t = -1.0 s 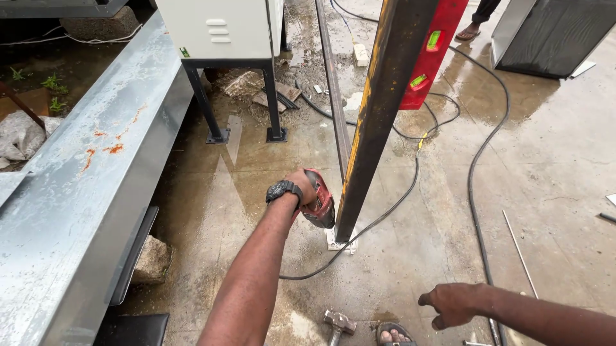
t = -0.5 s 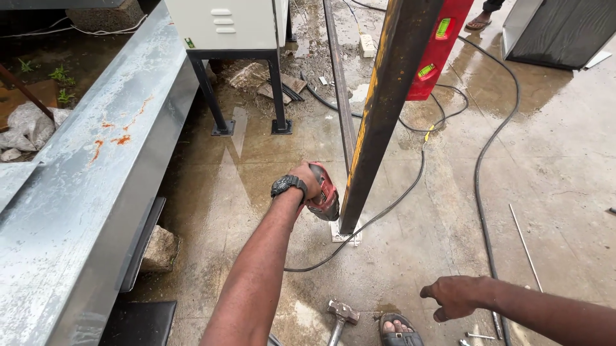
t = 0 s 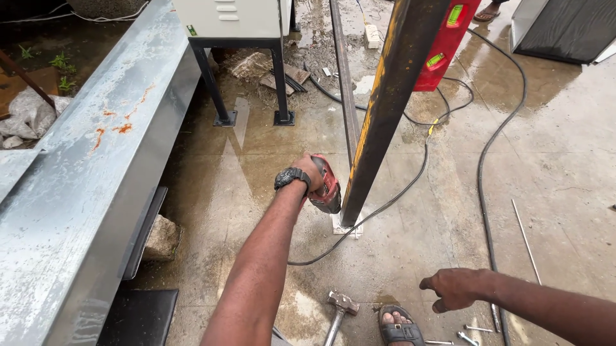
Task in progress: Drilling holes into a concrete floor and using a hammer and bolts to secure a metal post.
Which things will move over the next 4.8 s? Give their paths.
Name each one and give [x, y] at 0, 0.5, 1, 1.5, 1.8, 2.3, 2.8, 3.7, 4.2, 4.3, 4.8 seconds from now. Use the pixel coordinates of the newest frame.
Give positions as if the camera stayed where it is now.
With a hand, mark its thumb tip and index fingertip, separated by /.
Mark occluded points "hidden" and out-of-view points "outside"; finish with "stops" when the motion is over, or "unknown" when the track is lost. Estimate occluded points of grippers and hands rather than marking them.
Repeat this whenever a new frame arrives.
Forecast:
left hand: [323, 195]/[306, 158] [323, 195]/[307, 157] [322, 197]/[307, 159] [324, 196]/[310, 159] [322, 196]/[308, 159] [322, 197]/[309, 159] [322, 197]/[305, 159] [322, 197]/[303, 162] [321, 198]/[303, 161] [322, 196]/[302, 164] [327, 178]/[299, 162]
right hand: [436, 310]/[423, 284] [434, 312]/[423, 286] [435, 313]/[424, 287] [435, 312]/[423, 286] [435, 313]/[424, 287] [436, 313]/[425, 287] [436, 312]/[425, 286] [437, 312]/[425, 287] [437, 313]/[425, 287] [435, 311]/[424, 286] [362, 260]/[360, 238]

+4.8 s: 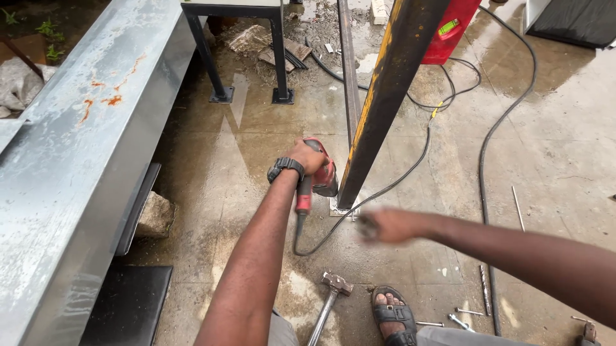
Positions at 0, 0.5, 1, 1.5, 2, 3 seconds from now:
red and black corded hammer drill: [322, 173] [318, 169] [315, 170] [301, 126] [398, 191] [564, 286]
left hand: [326, 161]/[298, 144] [313, 139]/[296, 143] [330, 187]/[289, 153] [308, 139]/[269, 106] [404, 210]/[376, 161] outside/[478, 345]
right hand: [359, 244]/[358, 222] [322, 181]/[319, 182] [311, 181]/[319, 184] [293, 130]/[301, 141] [441, 218]/[438, 198] [604, 340]/outside

